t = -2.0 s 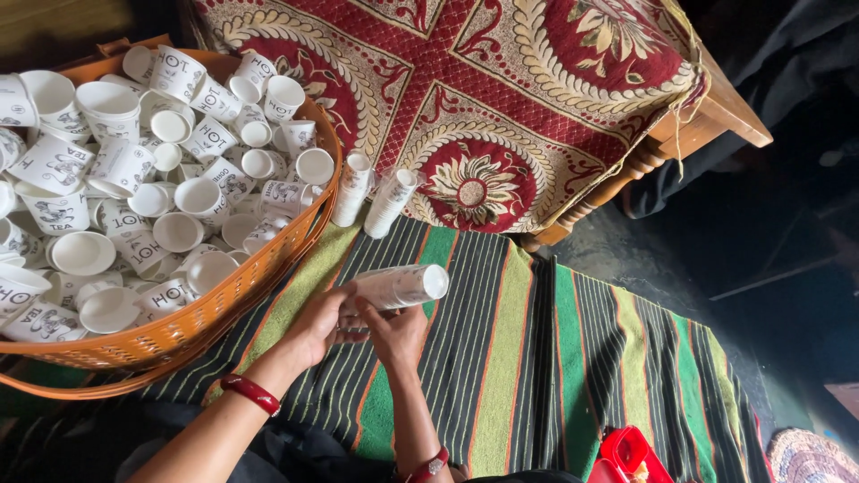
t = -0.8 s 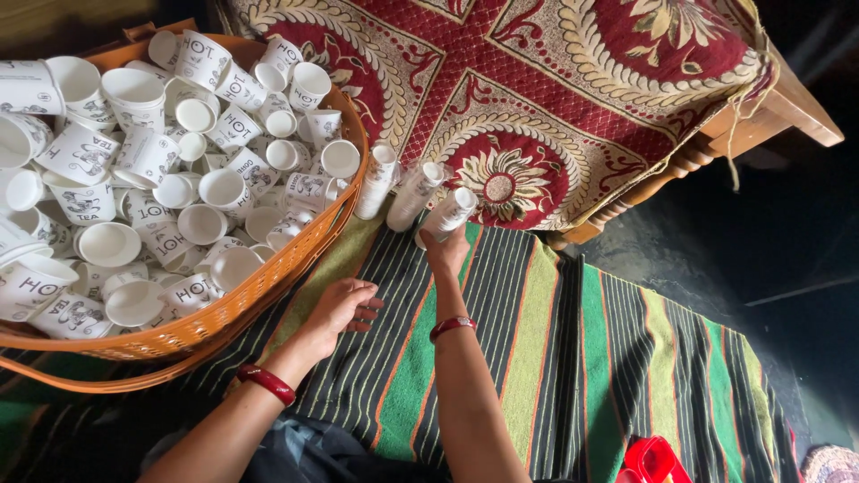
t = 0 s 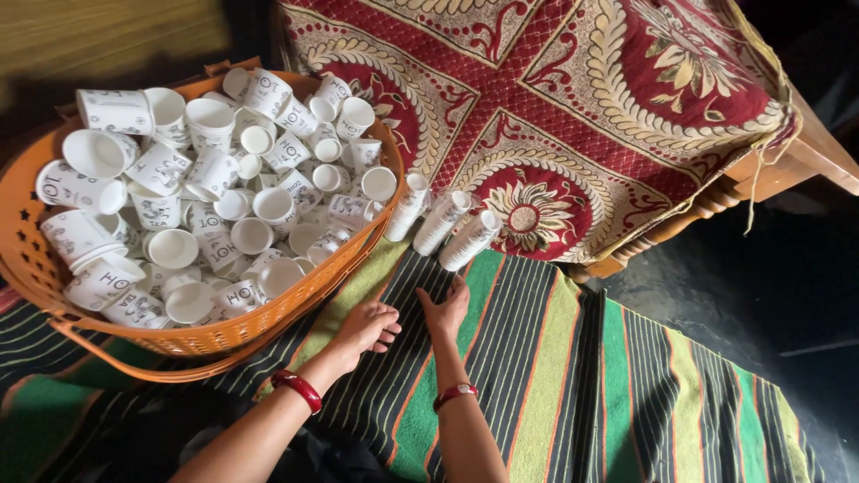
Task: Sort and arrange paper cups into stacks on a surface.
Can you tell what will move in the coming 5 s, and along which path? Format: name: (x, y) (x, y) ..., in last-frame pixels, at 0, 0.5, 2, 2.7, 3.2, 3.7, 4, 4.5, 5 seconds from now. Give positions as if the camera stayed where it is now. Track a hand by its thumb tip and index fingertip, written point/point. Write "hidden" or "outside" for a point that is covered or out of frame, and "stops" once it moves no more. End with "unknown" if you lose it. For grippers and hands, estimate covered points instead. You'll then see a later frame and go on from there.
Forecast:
small white paper cup: (349, 209) (349, 209) hidden (357, 184) (369, 318) (382, 358) (378, 360) (372, 350) (373, 347)
left hand: (393, 314)/(394, 318) (392, 322)/(388, 317) (311, 213)/(335, 175) (353, 202)/(344, 172) (369, 331)/(360, 292) (366, 359)/(378, 334) (364, 354)/(379, 339) (365, 188)/(371, 181) (356, 177)/(355, 169)
right hand: (419, 289)/(460, 275) (392, 349)/(419, 332) (353, 352)/(382, 321) (370, 347)/(400, 321) (375, 357)/(404, 325) (374, 366)/(392, 330) (366, 364)/(394, 328) (366, 358)/(380, 333) (368, 356)/(381, 331)

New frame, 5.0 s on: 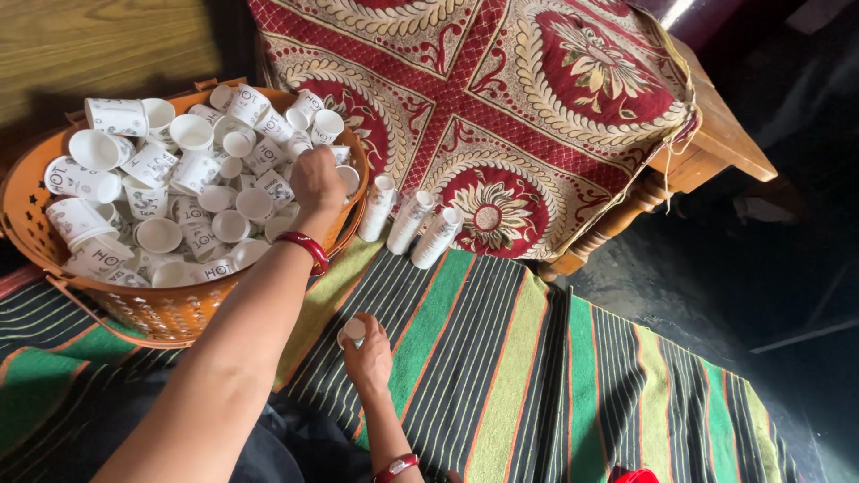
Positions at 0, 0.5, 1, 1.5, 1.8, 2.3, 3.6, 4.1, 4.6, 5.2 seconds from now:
small white paper cup: (345, 181) (339, 175) (311, 177) (307, 263) (332, 276) (332, 291) (348, 325) (350, 331) stops
left hand: (331, 173)/(330, 166) (328, 177)/(320, 164) (300, 185)/(301, 162) (311, 279)/(312, 241) (324, 278)/(329, 256) (343, 309)/(337, 285) (351, 338)/(344, 313) (350, 338)/(346, 318) (342, 335)/(345, 321) (341, 343)/(347, 326)
right hand: (347, 339)/(360, 316) (343, 342)/(357, 318) (341, 345)/(358, 322) (336, 349)/(357, 327) (338, 350)/(358, 327) (339, 356)/(363, 326) (339, 350)/(372, 316) (346, 351)/(364, 319) stops

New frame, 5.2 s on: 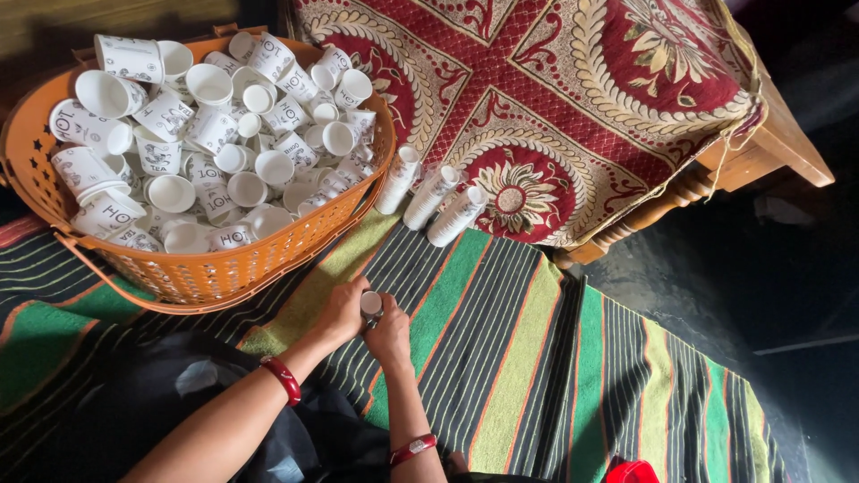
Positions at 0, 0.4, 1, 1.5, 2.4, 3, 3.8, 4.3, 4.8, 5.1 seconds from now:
small white paper cup: (338, 140) (338, 140) (338, 140) (338, 140) (356, 162) (370, 181) (376, 280) (373, 293) (375, 298) (373, 303)
left hand: (358, 311)/(365, 294) (355, 303)/(365, 296) (356, 308)/(364, 290) (360, 179)/(353, 165) (365, 158)/(362, 146) (366, 194)/(365, 152) (380, 297)/(373, 266) (376, 309)/(370, 280) (377, 312)/(374, 288) (361, 314)/(369, 294)

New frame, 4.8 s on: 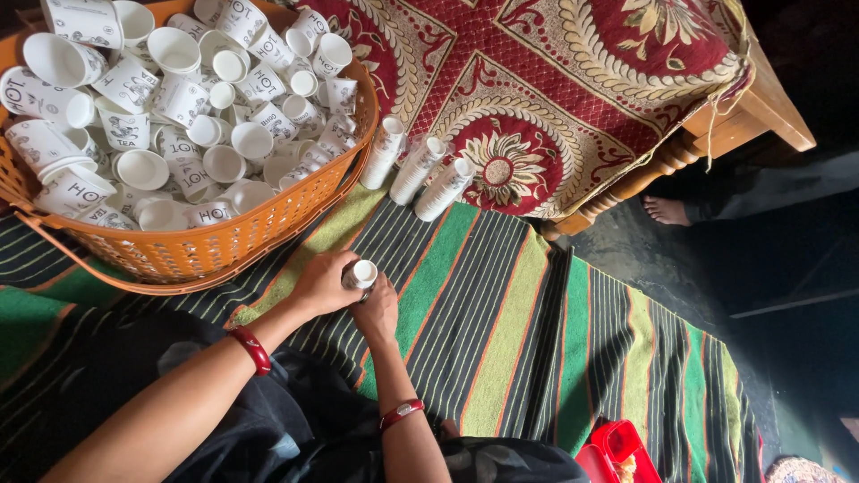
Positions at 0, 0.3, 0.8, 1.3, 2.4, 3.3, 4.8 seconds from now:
small white paper cup: (331, 55) (331, 55) (331, 55) hidden (327, 78) (351, 247) (357, 278)
left hand: (362, 289)/(358, 265) (346, 292)/(354, 271) (350, 267)/(359, 240) (366, 102)/(370, 91) (313, 124)/(312, 121) (361, 263)/(345, 237) (357, 292)/(355, 268)

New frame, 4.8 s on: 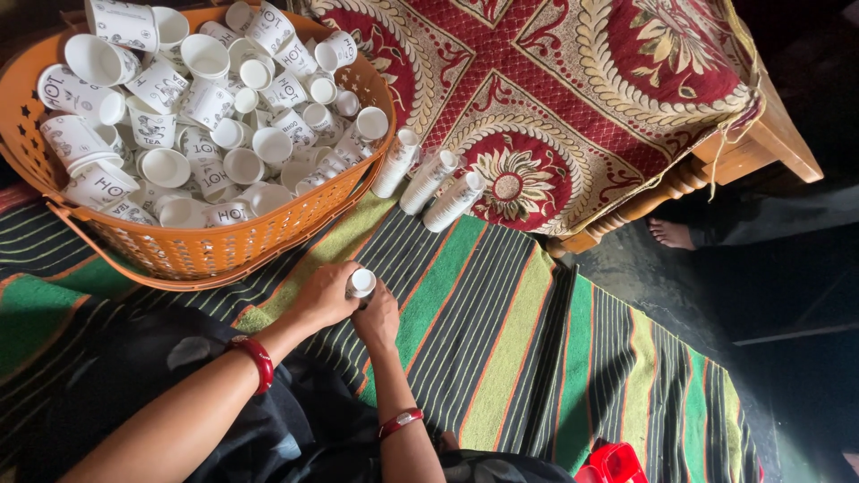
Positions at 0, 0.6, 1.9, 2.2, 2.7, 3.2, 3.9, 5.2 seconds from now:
small white paper cup: (370, 126) (370, 126) (370, 126) (360, 131) (359, 126) (404, 221) (385, 270) (366, 286)
right hand: (357, 301)/(366, 281) (356, 298)/(367, 284) (391, 247)/(405, 234) (376, 150)/(398, 132) (361, 152)/(378, 113) (407, 237)/(447, 215) (365, 280)/(394, 264) (344, 299)/(373, 275)

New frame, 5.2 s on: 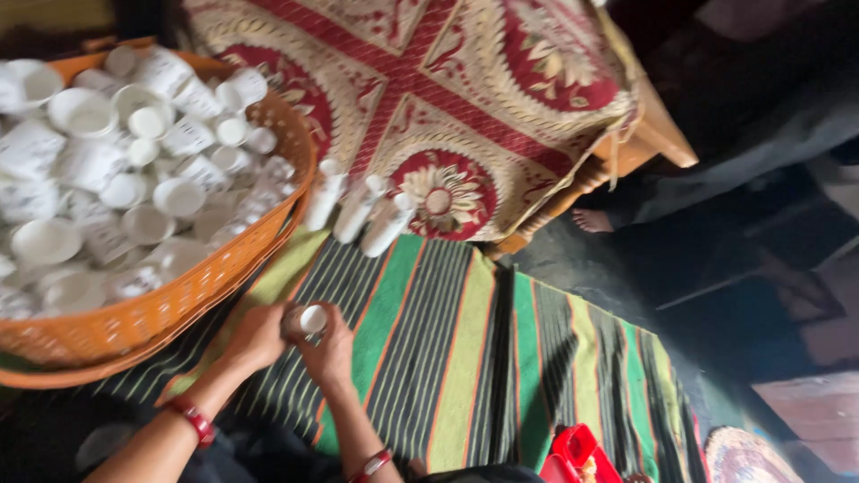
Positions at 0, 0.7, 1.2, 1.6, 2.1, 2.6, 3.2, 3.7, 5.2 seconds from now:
small white paper cup: hidden hidden hidden hidden (272, 174) (315, 303) (304, 314) (306, 315) (274, 295)
left hand: (290, 335)/(294, 307) (245, 174)/(233, 141) (233, 186)/(216, 144) (208, 180)/(215, 144) (279, 201)/(264, 156) (321, 312)/(319, 269) (306, 326)/(309, 291) (301, 327)/(311, 294) (284, 296)/(262, 273)

